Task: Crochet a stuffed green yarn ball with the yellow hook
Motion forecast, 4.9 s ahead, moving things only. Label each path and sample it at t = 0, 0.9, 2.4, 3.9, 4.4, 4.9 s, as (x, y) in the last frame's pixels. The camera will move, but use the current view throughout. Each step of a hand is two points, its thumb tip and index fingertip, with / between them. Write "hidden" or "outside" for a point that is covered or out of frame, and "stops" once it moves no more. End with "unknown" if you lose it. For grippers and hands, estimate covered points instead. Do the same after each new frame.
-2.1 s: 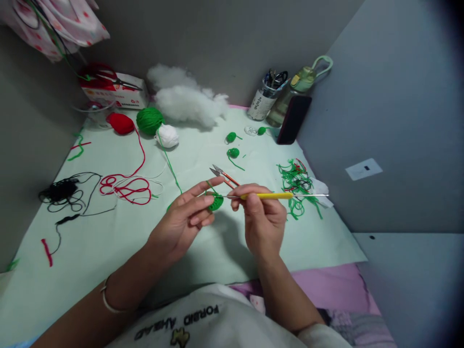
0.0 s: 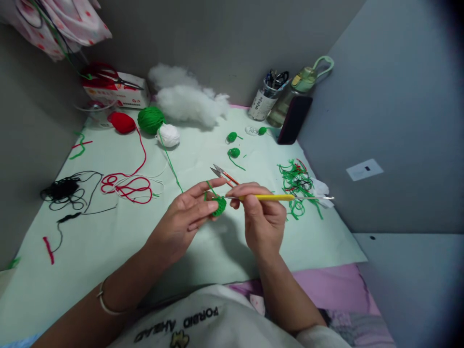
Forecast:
yellow-handled crochet hook: (268, 197) (266, 191) (265, 204) (277, 203) (274, 207) (265, 189)
right hand: (247, 195)/(232, 197) (249, 190)/(236, 194) (237, 200)/(225, 199) (250, 199)/(235, 198) (242, 201)/(232, 195) (250, 190)/(238, 194)

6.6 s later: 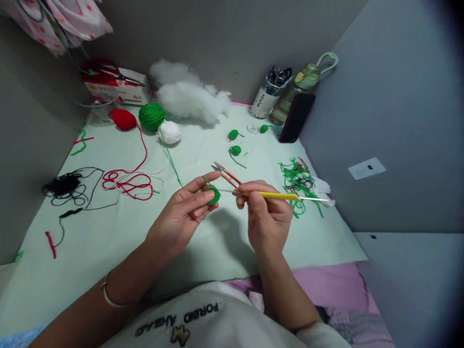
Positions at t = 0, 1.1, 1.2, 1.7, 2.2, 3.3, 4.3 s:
yellow-handled crochet hook: (273, 195) (239, 230) (232, 235) (261, 199) (258, 193) (276, 192) (272, 190)
left hand: (220, 193)/(222, 176) (222, 200)/(217, 177) (223, 200)/(222, 180) (227, 198)/(226, 176) (229, 200)/(232, 183) (219, 191)/(227, 177) (222, 193)/(227, 176)
right hand: (246, 192)/(234, 190) (224, 207)/(212, 202) (225, 206)/(213, 200) (239, 193)/(227, 194) (241, 189)/(230, 192) (250, 191)/(239, 190) (249, 189)/(237, 189)

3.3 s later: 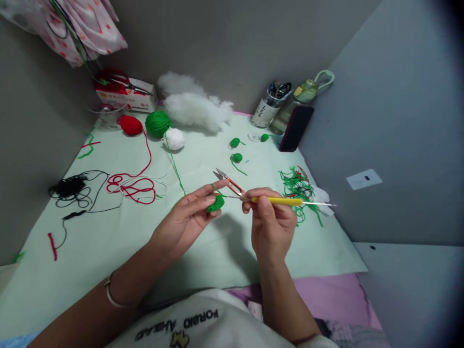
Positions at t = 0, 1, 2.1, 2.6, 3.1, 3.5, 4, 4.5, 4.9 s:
yellow-handled crochet hook: (277, 200) (273, 198) (262, 197) (266, 205) (264, 200) (269, 198) (270, 197) (264, 194) (270, 200)
small green crochet piece in progress: (217, 202) (219, 204) (220, 207) (220, 208) (220, 210) (218, 210) (217, 212) (223, 210) (218, 208)
left hand: (223, 198)/(230, 184) (226, 200)/(229, 184) (225, 203)/(225, 183) (228, 201)/(224, 179) (225, 203)/(226, 181) (224, 203)/(228, 183) (224, 207)/(228, 186) stops

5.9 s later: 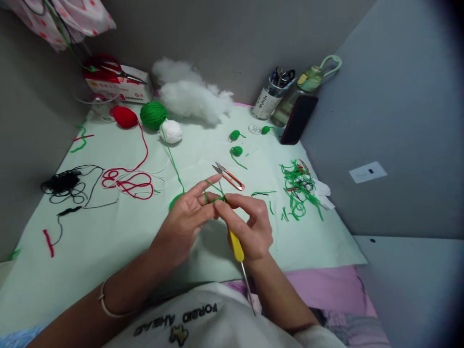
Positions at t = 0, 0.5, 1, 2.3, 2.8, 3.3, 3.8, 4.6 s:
yellow-handled crochet hook: (236, 244) (274, 195) (270, 193) (269, 233) (272, 199) (275, 195) (266, 190) (267, 212)
left hand: (226, 201)/(222, 176) (221, 197)/(224, 177) (223, 200)/(221, 171) (222, 199)/(218, 178) (220, 198)/(221, 177) (219, 194)/(224, 182) (218, 199)/(222, 181) (219, 195)/(224, 181)
right hand: (226, 210)/(216, 204) (257, 192)/(243, 193) (251, 190)/(237, 192) (236, 214)/(225, 208) (248, 198)/(236, 197) (247, 194)/(235, 192) (251, 189)/(237, 193) (238, 204)/(226, 199)

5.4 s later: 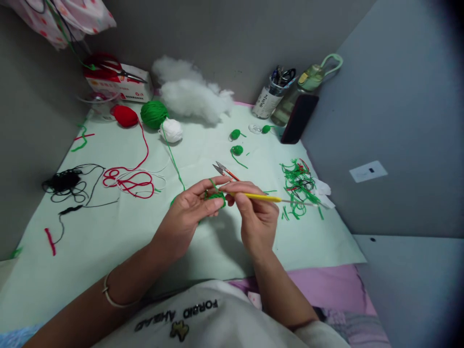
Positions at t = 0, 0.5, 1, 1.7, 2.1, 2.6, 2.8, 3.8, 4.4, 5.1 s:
yellow-handled crochet hook: (261, 197) (269, 195) (272, 203) (250, 230) (259, 209) (262, 196) (263, 188) (235, 242) (242, 228) (267, 191)
right hand: (242, 191)/(230, 191) (246, 194)/(233, 194) (245, 198)/(232, 193) (231, 206)/(220, 201) (231, 200)/(219, 195) (240, 191)/(230, 191) (249, 188)/(236, 192) (227, 211)/(216, 205) (229, 205)/(219, 197) (249, 191)/(236, 194)

